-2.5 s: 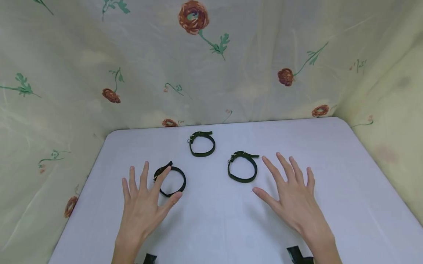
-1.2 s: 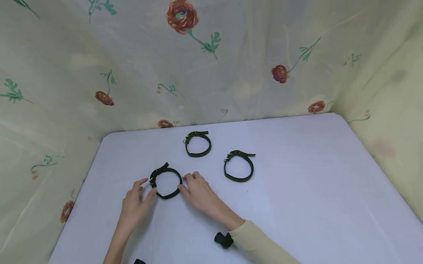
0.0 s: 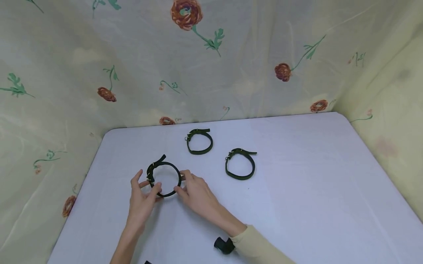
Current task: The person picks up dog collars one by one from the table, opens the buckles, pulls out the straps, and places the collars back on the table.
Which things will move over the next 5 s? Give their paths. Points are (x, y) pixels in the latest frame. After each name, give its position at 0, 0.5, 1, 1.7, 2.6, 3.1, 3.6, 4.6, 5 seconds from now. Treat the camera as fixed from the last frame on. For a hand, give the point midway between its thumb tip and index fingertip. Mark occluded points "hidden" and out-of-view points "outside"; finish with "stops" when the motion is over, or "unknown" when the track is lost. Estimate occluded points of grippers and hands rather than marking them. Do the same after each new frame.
black dog collar: (164, 178) (178, 186) (190, 196) (210, 207) (213, 206) (210, 205) (211, 203) (212, 202) (208, 202)
left hand: (163, 173) (175, 177) (188, 183) (211, 194) (206, 193) (211, 192) (207, 190) (211, 190) (207, 189)
right hand: (188, 176) (203, 182) (213, 189) (212, 193) (215, 190) (212, 191) (214, 190) stops

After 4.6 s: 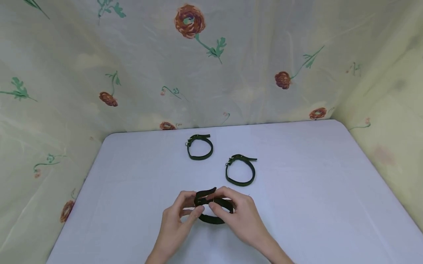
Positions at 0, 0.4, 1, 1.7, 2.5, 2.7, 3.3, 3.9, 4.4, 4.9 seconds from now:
black dog collar: (213, 208) (208, 208) (203, 206) (204, 206) (207, 213) (208, 217) (211, 221) stops
right hand: (216, 196) (216, 198) (210, 194) (212, 193) (212, 199) (213, 200) (214, 202) stops

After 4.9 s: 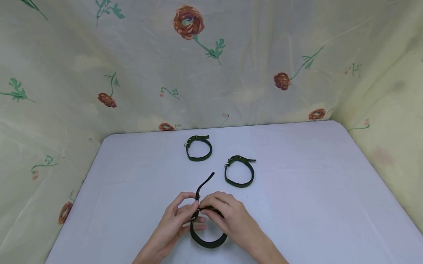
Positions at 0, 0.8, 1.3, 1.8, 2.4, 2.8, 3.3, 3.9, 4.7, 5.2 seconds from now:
black dog collar: (208, 224) (213, 216) (213, 215) (214, 215) (212, 217) (213, 215) (209, 216) (209, 216) (214, 227) (208, 210)
left hand: (208, 194) (211, 201) (211, 199) (212, 201) (212, 198) (210, 198) (212, 195) (210, 194) (188, 188) (163, 178)
right hand: (210, 205) (218, 194) (220, 190) (221, 188) (220, 191) (222, 189) (217, 195) (217, 193) (237, 178) (259, 171)

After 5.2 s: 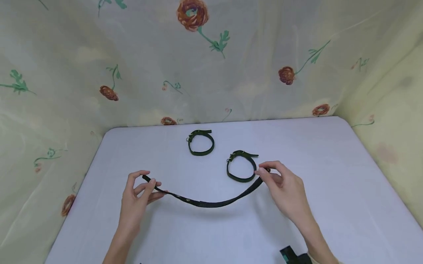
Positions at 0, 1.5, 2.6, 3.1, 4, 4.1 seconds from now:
black dog collar: (210, 205) (219, 196) stops
dark green dog collar: (241, 166) (241, 166) (241, 166) (239, 171) (223, 200) (221, 202)
left hand: (165, 173) (170, 191) (232, 158) (230, 158) (220, 188) (219, 190)
right hand: (263, 167) (273, 189) (258, 160) (256, 161) (240, 184) (236, 188)

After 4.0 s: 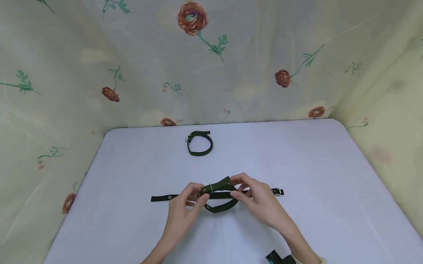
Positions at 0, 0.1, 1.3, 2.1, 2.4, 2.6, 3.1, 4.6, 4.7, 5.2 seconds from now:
dark green dog collar: (220, 197) (218, 199) (220, 201) (220, 202) (221, 201) (221, 200) (222, 200) (212, 203) (213, 205) (211, 211)
right hand: (237, 183) (233, 186) (221, 188) (222, 187) (221, 187) (222, 189) (224, 190) (220, 189) (220, 188) (220, 193)

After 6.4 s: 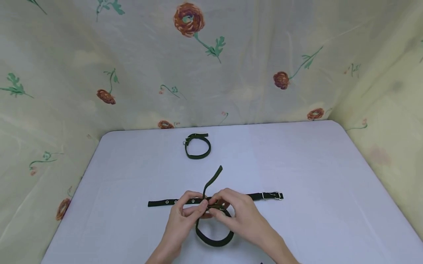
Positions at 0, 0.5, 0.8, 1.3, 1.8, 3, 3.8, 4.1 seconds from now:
dark green dog collar: (214, 221) (219, 212) (220, 210) (219, 210) (220, 212) (218, 214) stops
left hand: (216, 193) (216, 198) (217, 203) (216, 200) (217, 200) (216, 196) stops
right hand: (218, 201) (225, 195) (227, 194) (231, 188) stops

